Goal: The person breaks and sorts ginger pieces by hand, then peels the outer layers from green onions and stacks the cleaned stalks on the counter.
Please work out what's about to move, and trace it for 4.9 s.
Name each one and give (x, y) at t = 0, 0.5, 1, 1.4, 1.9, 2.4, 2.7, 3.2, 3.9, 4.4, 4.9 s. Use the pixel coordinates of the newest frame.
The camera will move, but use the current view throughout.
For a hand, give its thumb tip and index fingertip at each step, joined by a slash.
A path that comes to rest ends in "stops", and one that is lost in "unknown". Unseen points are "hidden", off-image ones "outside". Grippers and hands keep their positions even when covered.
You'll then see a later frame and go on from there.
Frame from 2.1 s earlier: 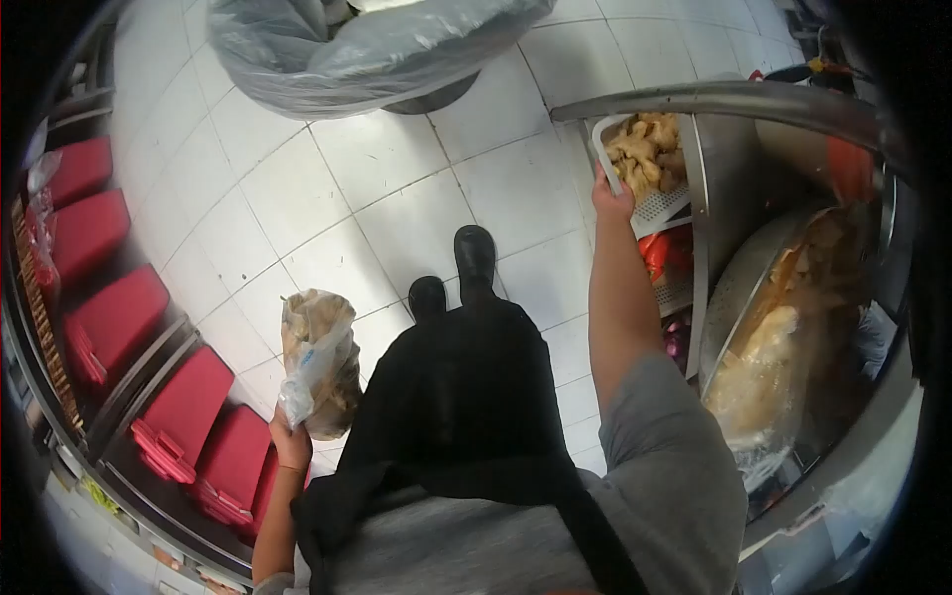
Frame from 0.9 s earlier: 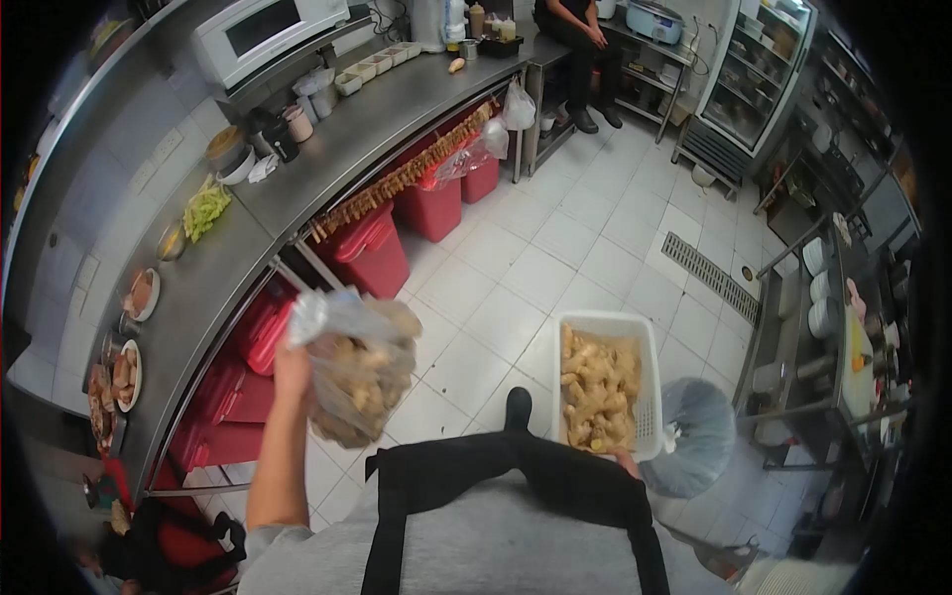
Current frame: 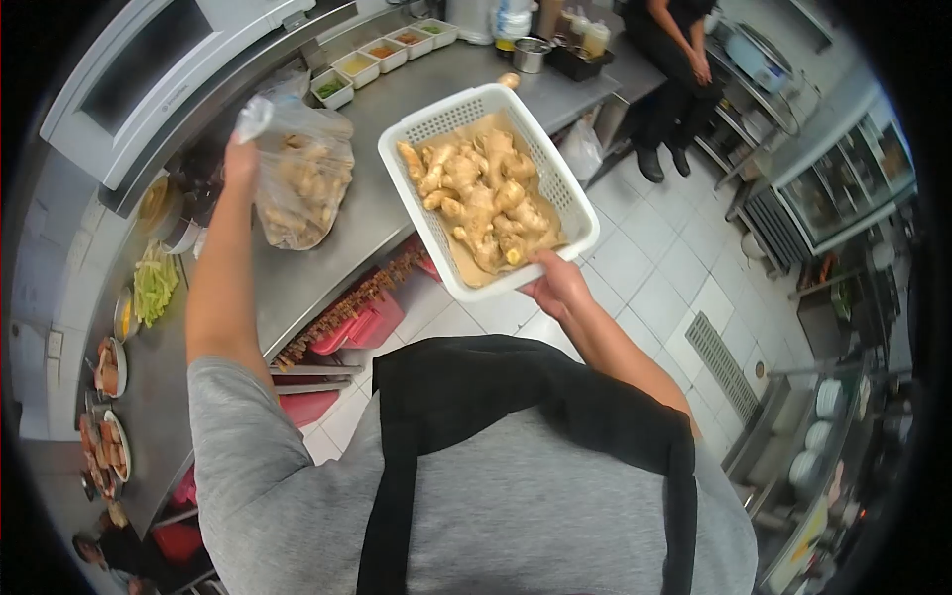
white plastic basket of ginger: (486, 190) (454, 133) stops
clear plastic bag of ginger: (299, 176) (319, 170) stops
large branched ginger root: (473, 181) (473, 181) (473, 181) (473, 181) (473, 181) (473, 181) (462, 102) (466, 72) (528, 111) (474, 91) (453, 116)
thick elongated ginger piece: hidden hidden hidden (408, 131) (420, 109) (533, 98) (529, 108) (499, 141) stops
left hand: (252, 129)/(255, 120) (317, 129)/(300, 100) (414, 143)/(401, 136) (417, 114)/(407, 114) (412, 85)/(410, 87) (451, 120)/(440, 119) (477, 128)/(455, 125) (468, 112)/(451, 101) (533, 145)/(512, 118) (485, 126)/(465, 137) (435, 120)/(433, 123)
right hand: (532, 253)/(527, 241) (503, 144)/(495, 157) (529, 89)/(521, 93) (455, 117)/(435, 95) (462, 86)/(448, 81) (545, 87)/(534, 94) (539, 91)/(531, 87) (474, 85)/(456, 70) (542, 115)/(528, 91) (473, 94)/(471, 73) (522, 69)/(509, 77)

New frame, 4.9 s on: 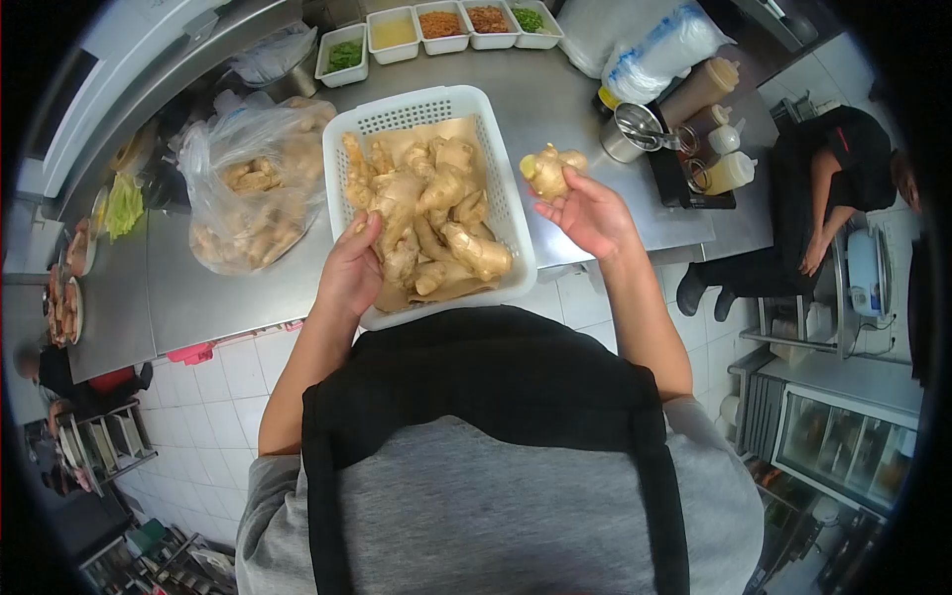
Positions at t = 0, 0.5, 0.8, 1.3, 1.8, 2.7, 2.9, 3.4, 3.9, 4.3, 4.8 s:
large branched ginger root: (396, 223) (380, 220) (374, 227) (352, 232) (332, 224) (357, 235) (365, 241) (342, 283) (350, 263) (434, 280) (412, 248)
round knobby ginger chunk: (550, 171) (510, 221) hidden hidden hidden hidden hidden hidden hidden hidden hidden
left hand: (372, 214)/(384, 200) (373, 221)/(368, 193) (383, 239)/(373, 204) (407, 239)/(372, 197) (345, 235)/(328, 209) (382, 242)/(375, 222) (397, 258)/(388, 231) (372, 302)/(348, 280) (374, 297)/(360, 263) (434, 309)/(431, 268) (423, 263)/(407, 249)
right hand: (569, 170)/(545, 166) (528, 227)/(516, 199) (434, 217)/(442, 148) (422, 220)/(421, 184) (430, 206)/(432, 155) (412, 256)/(407, 232) (412, 254)/(408, 232) (381, 291)/(379, 269) (554, 216)/(541, 212) (462, 286)/(448, 246) (430, 232)/(445, 197)

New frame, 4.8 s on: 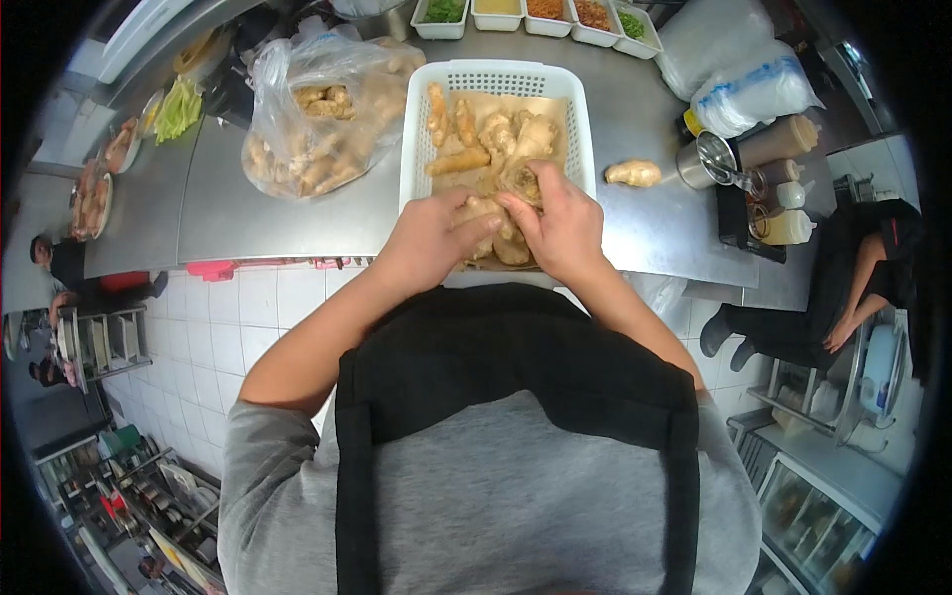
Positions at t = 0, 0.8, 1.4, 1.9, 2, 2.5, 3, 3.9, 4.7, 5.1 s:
clear plastic bag of ginger: (323, 119) (323, 119) (327, 117) (281, 153) (292, 151) (334, 137) (304, 136) (318, 129) stops
large branched ginger root: (491, 208) (645, 228) (641, 216) (637, 206) stops
small broken ginger bits: hidden (725, 292) (641, 239) (284, 161) hidden hidden hidden hidden hidden hidden
short ginger knob with yellow tip: hidden hidden hidden hidden hidden hidden hidden hidden (527, 214) (699, 208)
left hand: (495, 227)/(479, 210) (643, 239)/(659, 221) (276, 130)/(270, 94) (272, 237)/(196, 212) (257, 241)/(182, 218) (256, 226)/(194, 182) (236, 216)/(174, 176) (483, 259)/(498, 224) (502, 200)/(509, 202) (464, 176)/(458, 159)
right hand: (510, 198)/(532, 169) (744, 285)/(722, 271) (659, 210)/(626, 199) (256, 119)/(254, 133) (270, 106)/(291, 89) (419, 79)/(445, 30) (454, 165)/(443, 138) (515, 171)/(536, 142) (551, 224)/(545, 192) (691, 218)/(711, 203)

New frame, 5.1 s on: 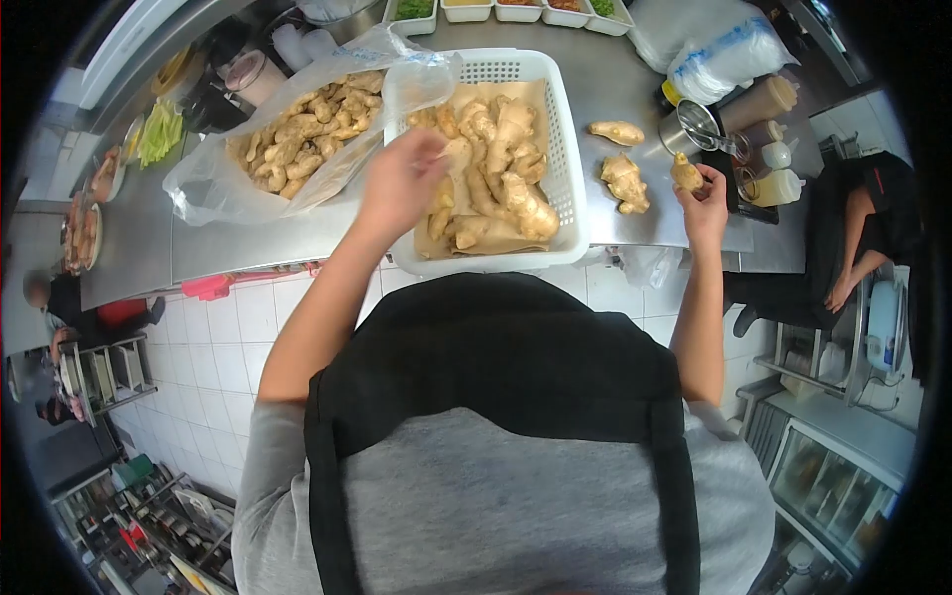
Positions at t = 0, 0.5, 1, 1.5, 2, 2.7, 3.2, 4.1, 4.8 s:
clear plastic bag of ginger: (297, 137) (297, 137) (297, 137) (297, 137) (297, 137) (297, 137) (297, 137) (297, 137) (235, 239)
thick elongated ginger piece: (528, 205) (528, 205) (523, 198) (476, 175) (477, 153) (478, 120) (424, 233) (504, 228) hidden
short ginger knob with yellow tip: (686, 174) (692, 199) (690, 194) (668, 188) (679, 195) (638, 197) (524, 203) hidden (659, 189)
left hand: (447, 161)/(439, 146) (488, 133)/(467, 91) (527, 205)/(545, 179) (468, 160)/(462, 161) (534, 158)/(523, 130) (462, 128)/(474, 90) (404, 247)/(417, 198) (395, 220)/(355, 213) (152, 391)/(125, 383)
right hand: (678, 184)/(697, 168) (682, 213)/(705, 195) (679, 208)/(702, 187) (663, 209)/(684, 180) (672, 208)/(690, 189) (634, 214)/(650, 181) (544, 227)/(538, 178) (606, 131)/(623, 87) (83, 241)/(95, 229)

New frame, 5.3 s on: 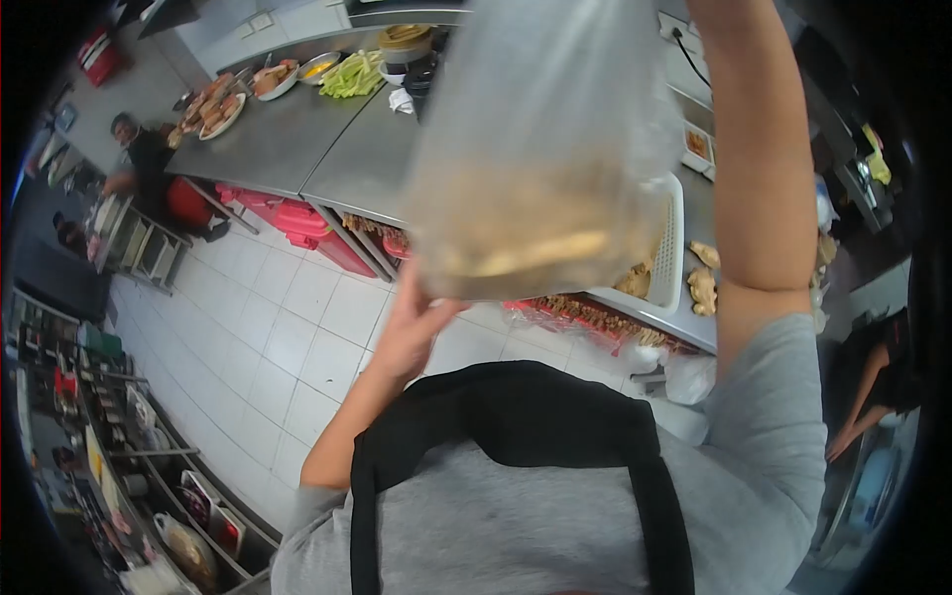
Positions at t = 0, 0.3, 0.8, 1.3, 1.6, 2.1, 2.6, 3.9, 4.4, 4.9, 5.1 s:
white plastic basket of ginger: (647, 260) (647, 260) (645, 235) (462, 387) (316, 478) (200, 468) (183, 498) hidden (226, 547) stops
clear plastic bag of ginger: (569, 187) (642, 214) (641, 227) (473, 372) (330, 468) (200, 470) (175, 504) hidden (166, 538) hidden hidden

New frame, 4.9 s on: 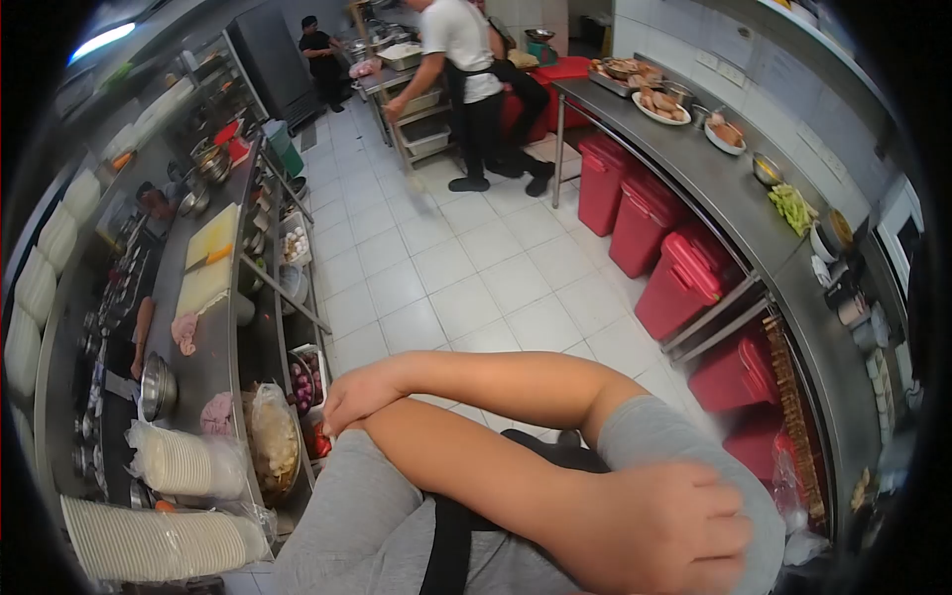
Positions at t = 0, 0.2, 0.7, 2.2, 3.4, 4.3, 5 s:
left hand: (680, 584)/(702, 554) (786, 546)/(799, 518) (847, 397)/(851, 385) (862, 379)/(870, 380) (871, 411)/(876, 405) (784, 222)/(780, 228) (764, 172)/(757, 177)
right hand: (327, 437)/(347, 434) (454, 410)/(479, 389) (616, 277)/(613, 284) (821, 422)/(824, 423) (840, 507)/(842, 503) (835, 289)/(832, 282) (810, 203)/(809, 203)

